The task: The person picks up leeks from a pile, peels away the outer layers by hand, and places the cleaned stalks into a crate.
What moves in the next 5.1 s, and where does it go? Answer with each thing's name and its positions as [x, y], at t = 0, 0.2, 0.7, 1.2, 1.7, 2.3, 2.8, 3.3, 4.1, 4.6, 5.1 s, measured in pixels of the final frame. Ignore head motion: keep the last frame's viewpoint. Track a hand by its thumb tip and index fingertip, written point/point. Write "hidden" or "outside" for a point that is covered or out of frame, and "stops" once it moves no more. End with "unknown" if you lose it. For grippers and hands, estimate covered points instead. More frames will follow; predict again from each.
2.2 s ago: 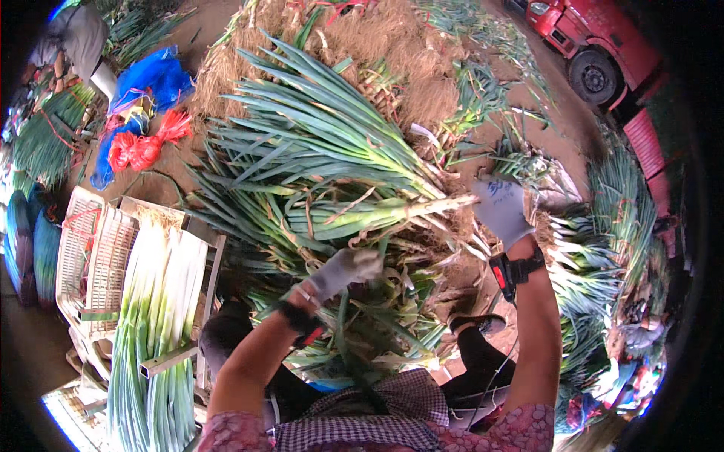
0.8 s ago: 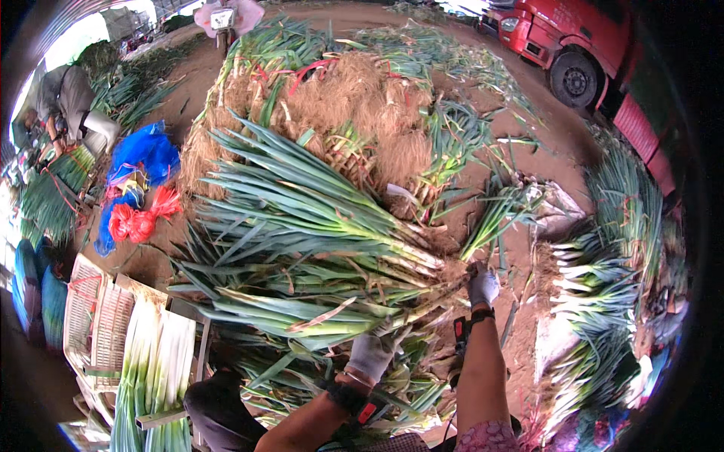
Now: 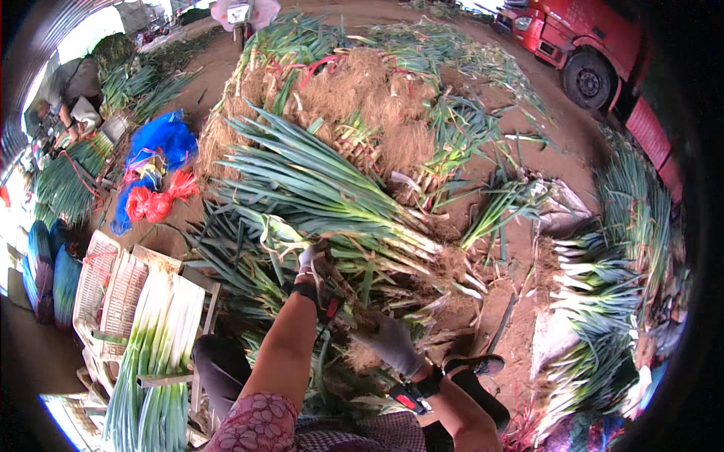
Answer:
large leek: [303, 255] [278, 248] [281, 268] [260, 282] [231, 270] [228, 277] [232, 291] [246, 286] [232, 284] [225, 284] [208, 289]
left hand: [323, 240]/[328, 241] [278, 240]/[285, 241] [327, 284]/[329, 283] [251, 279]/[266, 278] [213, 281]/[218, 269] [207, 295]/[218, 266] [224, 284]/[238, 278] [236, 290]/[239, 281] [241, 289]/[239, 275] [224, 275]/[223, 265] [205, 269]/[205, 263]
right hand: [352, 333]/[361, 320] [357, 358]/[369, 347] [342, 312]/[350, 292] [350, 383]/[347, 375] [295, 339]/[299, 331] [282, 338]/[286, 332] [239, 322]/[241, 306] [309, 372]/[314, 364] [274, 348]/[278, 336] [273, 334]/[274, 324] [261, 347]/[259, 325]

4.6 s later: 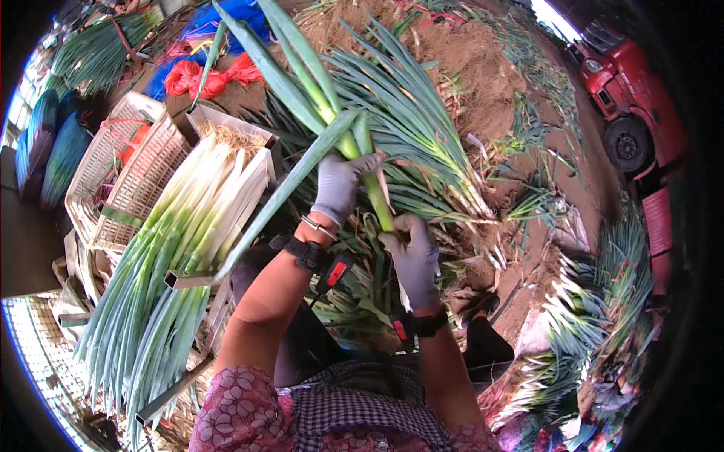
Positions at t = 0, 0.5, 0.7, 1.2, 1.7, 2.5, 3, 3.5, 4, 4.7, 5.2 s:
large leek: [362, 167] [342, 166] [349, 168] [355, 177] [331, 179] [361, 206] [350, 181] [460, 226] [597, 209] hidden [151, 232]
left hand: [378, 156]/[369, 147] [349, 144]/[341, 138] [355, 140]/[346, 137] [368, 154]/[363, 153] [349, 180]/[348, 185] [381, 210]/[379, 219] [373, 180]/[375, 190] [471, 269]/[467, 223] [447, 237]/[455, 184] unknown
right hand: [389, 234]/[400, 223] [382, 245]/[399, 218] [413, 244]/[411, 239] [378, 300]/[379, 298] [402, 330]/[403, 327] [401, 336]/[401, 331] [481, 317]/[489, 304] [463, 231]/[468, 222] [617, 181]/[599, 198] [378, 225]/[372, 224] [374, 254]/[372, 254]

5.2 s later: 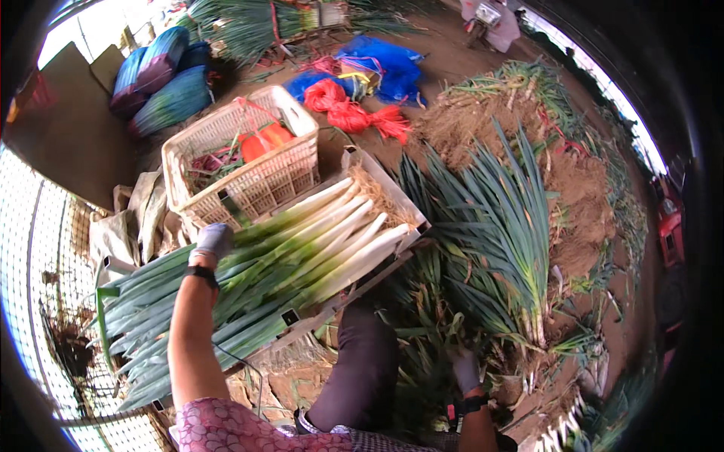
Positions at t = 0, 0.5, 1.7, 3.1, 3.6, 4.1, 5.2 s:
slender leek: hidden hidden [483, 329] [475, 290] [495, 296] [497, 298] [506, 283]
left hand: [227, 239]/[224, 241] [231, 235]/[231, 234] [456, 350]/[461, 340] [487, 302]/[491, 299] [495, 320]/[499, 306] [498, 305]/[499, 295] [516, 297]/[523, 282]
right hand: [450, 349]/[446, 347] [438, 356]/[437, 355] [511, 348]/[518, 339] [473, 332]/[489, 322] [477, 329]/[488, 323] [482, 321]/[491, 312] [482, 332]/[481, 333]

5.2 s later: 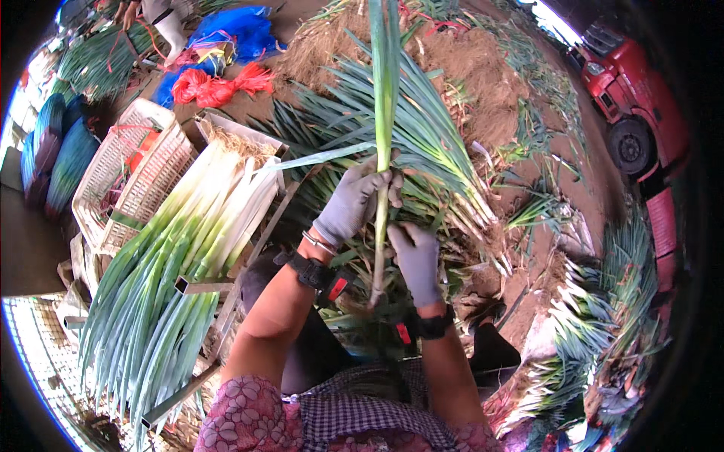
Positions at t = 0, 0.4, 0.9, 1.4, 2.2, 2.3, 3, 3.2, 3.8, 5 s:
slender leek: [384, 164] [387, 165] [388, 169] [380, 161] [386, 175] [385, 175] [363, 166] [367, 172] [385, 182] [337, 164]
left hand: [391, 171]/[404, 155] [390, 167]/[407, 152] [387, 170]/[412, 155] [377, 165]/[402, 147] [392, 181]/[398, 181] [391, 181]/[397, 181] [362, 166]/[375, 169] [366, 174]/[382, 178] [380, 192]/[395, 200] [329, 145]/[340, 145]
right hand: [387, 226]/[390, 228] [390, 230]/[393, 233] [393, 232]/[392, 233] [390, 213]/[404, 194] [386, 209]/[389, 192] [384, 209]/[388, 193] [424, 289]/[429, 279] [395, 233]/[400, 227] [378, 231]/[366, 233] [415, 280]/[418, 271]

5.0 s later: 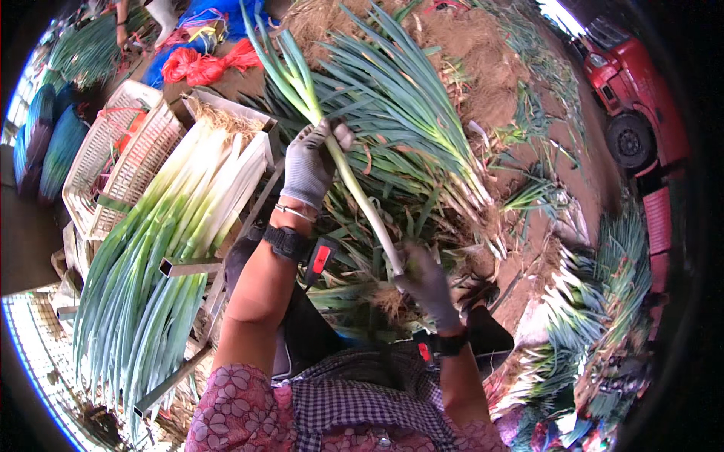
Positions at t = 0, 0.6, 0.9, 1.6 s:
slender leek: [330, 141] [339, 143] [353, 146] [427, 173]
left hand: [322, 121]/[334, 121] [355, 136]/[361, 143] [358, 135]/[370, 141] [412, 150]/[420, 153]
right hand: [408, 264]/[412, 254] [430, 300]/[425, 294] [404, 263]/[404, 248] [447, 273]/[445, 263]

